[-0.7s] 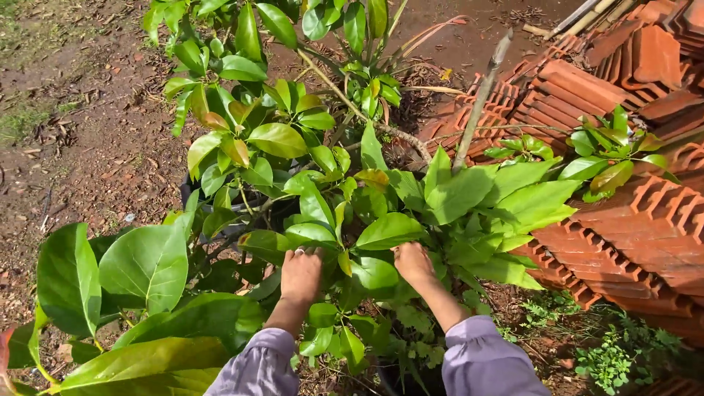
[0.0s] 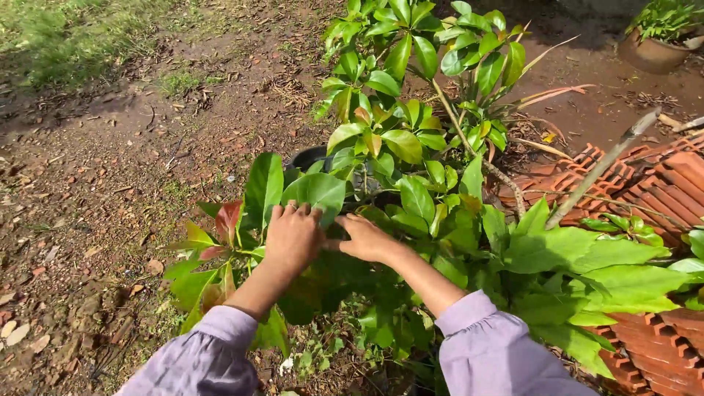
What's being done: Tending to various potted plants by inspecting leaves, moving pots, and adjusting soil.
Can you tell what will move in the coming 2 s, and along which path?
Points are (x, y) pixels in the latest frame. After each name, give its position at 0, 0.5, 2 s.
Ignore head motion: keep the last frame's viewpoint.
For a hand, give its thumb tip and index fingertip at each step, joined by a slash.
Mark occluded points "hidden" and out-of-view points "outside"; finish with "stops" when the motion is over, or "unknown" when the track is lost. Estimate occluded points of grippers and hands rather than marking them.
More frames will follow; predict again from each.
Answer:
broad-leaved plant with reddish young leaves: (269, 247) (285, 260) (278, 240)
left hand: (323, 232)/(321, 222) (287, 273)/(280, 263) (238, 243)/(223, 239)
right hand: (326, 246)/(333, 226) (360, 241)/(355, 236) (274, 253)/(273, 246)

